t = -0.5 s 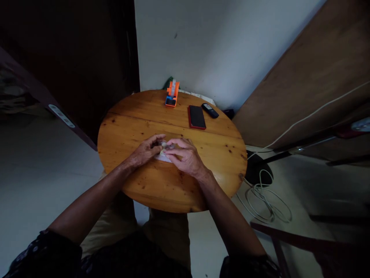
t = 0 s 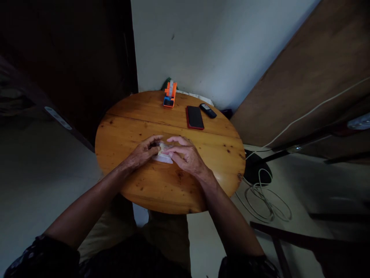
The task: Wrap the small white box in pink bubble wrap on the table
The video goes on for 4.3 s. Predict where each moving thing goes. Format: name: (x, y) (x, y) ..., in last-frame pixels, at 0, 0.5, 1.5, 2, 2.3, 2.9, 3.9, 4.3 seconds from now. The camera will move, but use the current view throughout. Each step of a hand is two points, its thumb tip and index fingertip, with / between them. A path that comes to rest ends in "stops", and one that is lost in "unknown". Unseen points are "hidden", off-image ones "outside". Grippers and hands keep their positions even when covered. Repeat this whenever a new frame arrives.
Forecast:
left hand: (163, 149)/(164, 138) (161, 148)/(163, 138) (162, 147)/(165, 145) (163, 148)/(164, 146) (162, 147)/(165, 146) (161, 149)/(165, 143) (150, 141)/(151, 140) (156, 145)/(156, 140)
right hand: (170, 151)/(164, 152) (171, 148)/(165, 144) (165, 151)/(160, 151) (165, 153)/(160, 154) (170, 149)/(164, 149) (183, 137)/(181, 140) (178, 138)/(180, 145) (175, 143)/(174, 142)

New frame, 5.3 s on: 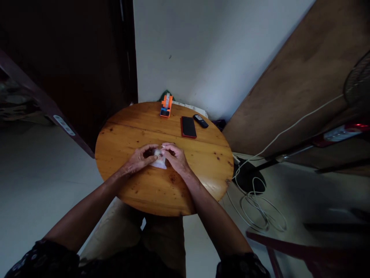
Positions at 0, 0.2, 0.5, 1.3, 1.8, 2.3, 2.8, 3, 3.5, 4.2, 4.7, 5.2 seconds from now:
small white box with red logo: (160, 158) (160, 157) (160, 158) hidden hidden (160, 162) (160, 162) (160, 162) (160, 162) (160, 162) (189, 153) (205, 155)
pink bubble wrap sheet: (160, 158) (160, 158) (161, 158) (162, 155) (161, 160) (163, 151) (163, 152) (162, 150) (161, 150) (160, 159) (160, 160) (156, 154)
left hand: (158, 156)/(159, 147) (160, 159)/(160, 146) (161, 163)/(158, 141) (159, 158)/(161, 145) (154, 152)/(160, 144) (151, 147)/(151, 140) (161, 150)/(157, 140) (145, 142)/(147, 138) (144, 136)/(142, 131) (147, 169)/(152, 160) (156, 183)/(158, 155) (155, 172)/(159, 148)
right hand: (162, 151)/(161, 152) (162, 148)/(161, 150) (162, 143)/(162, 145) (167, 124)/(167, 130) (156, 150)/(161, 147) (175, 141)/(175, 145) (174, 141)/(174, 145) (179, 140)/(177, 144) (185, 140)/(184, 138) (174, 171)/(171, 172) (185, 158)/(188, 147) (176, 157)/(176, 145)

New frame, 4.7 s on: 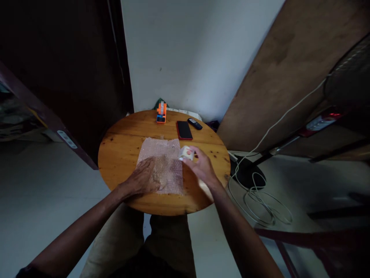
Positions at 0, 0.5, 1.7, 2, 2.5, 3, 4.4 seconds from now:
small white box with red logo: (187, 154) (202, 154) (199, 155) (177, 149) (157, 156) stops
pink bubble wrap sheet: (161, 164) (156, 159) (156, 159) (156, 159) (156, 159) (156, 159) (158, 150)
left hand: (159, 186)/(158, 160) (157, 176)/(158, 153) (165, 196)/(166, 178) (168, 196)/(166, 177) (168, 195)/(166, 179) (167, 195)/(166, 179) (152, 166)/(155, 163)
right hand: (184, 160)/(186, 149) (175, 159)/(175, 149) (199, 161)/(200, 151) (182, 157)/(182, 142) (162, 163)/(161, 145) (162, 161)/(160, 147) (169, 165)/(167, 167)

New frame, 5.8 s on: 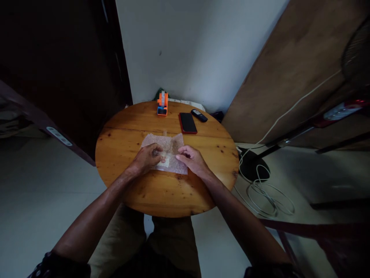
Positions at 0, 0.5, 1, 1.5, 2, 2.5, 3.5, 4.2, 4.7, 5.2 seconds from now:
pink bubble wrap sheet: (165, 153) (162, 147) (159, 151) (158, 151) (158, 150) (167, 152) (169, 154) (169, 152) (168, 150) (164, 151)
left hand: (162, 158)/(162, 152) (162, 157)/(165, 152) (142, 153)/(145, 147) (145, 158)/(139, 159) (148, 158)/(143, 158) (163, 163)/(166, 163) (163, 164)/(168, 158) (164, 163)/(167, 161) (164, 164)/(167, 163) (164, 163)/(169, 157)
right hand: (177, 155)/(178, 152) (163, 167)/(159, 155) (163, 165)/(156, 154) (161, 165)/(157, 162) (161, 164)/(155, 152) (167, 163)/(159, 143) (176, 158)/(179, 149) (176, 156)/(175, 150) (169, 149)/(171, 146) (171, 161)/(170, 146)

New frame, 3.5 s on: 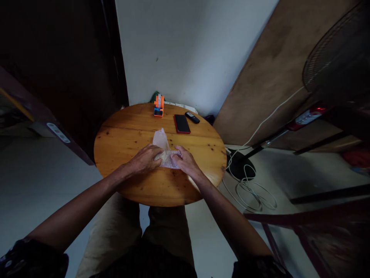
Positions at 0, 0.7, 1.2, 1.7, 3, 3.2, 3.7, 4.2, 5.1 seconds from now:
pink bubble wrap sheet: (165, 151) (165, 149) (164, 147) (160, 148) (161, 147) (162, 147) (160, 145) (160, 146) (158, 151)
left hand: (160, 159)/(165, 155) (161, 158)/(164, 157) (161, 159)/(164, 159) (161, 159)/(166, 154) (161, 158)/(158, 158) (161, 158)/(163, 153) (162, 157)/(167, 154) (161, 158)/(166, 155) (159, 157)/(152, 143)
right hand: (172, 155)/(174, 147) (172, 153)/(171, 148) (165, 146)/(167, 144) (167, 156)/(166, 143) (162, 145)/(166, 146) (159, 146)/(165, 145) (163, 144)/(166, 145) (162, 142)/(163, 142) (162, 151)/(159, 151)

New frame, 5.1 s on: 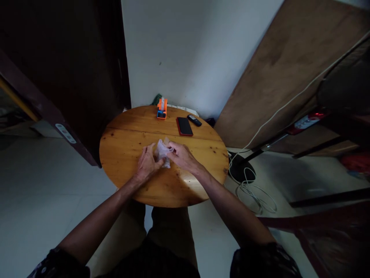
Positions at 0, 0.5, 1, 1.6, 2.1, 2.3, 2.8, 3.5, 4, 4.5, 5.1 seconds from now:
pink bubble wrap sheet: (163, 153) (163, 159) (164, 162) (165, 156) stops
left hand: (163, 158)/(156, 145) (162, 163)/(162, 158) (162, 165)/(164, 158) (168, 157)/(166, 149) (167, 154)/(163, 142) (166, 154)/(162, 141) (167, 154)/(162, 140) (165, 154)/(161, 139) (165, 152)/(159, 139) (164, 150)/(158, 139) (161, 149)/(157, 139)
right hand: (167, 153)/(164, 153) (170, 163)/(164, 161) (169, 164)/(164, 163) (168, 150)/(169, 153) (168, 151)/(166, 150) (167, 154)/(165, 150) (169, 148)/(166, 151) (165, 141)/(165, 146) (165, 145)/(163, 148) (164, 146)/(161, 148) (164, 147)/(158, 148)

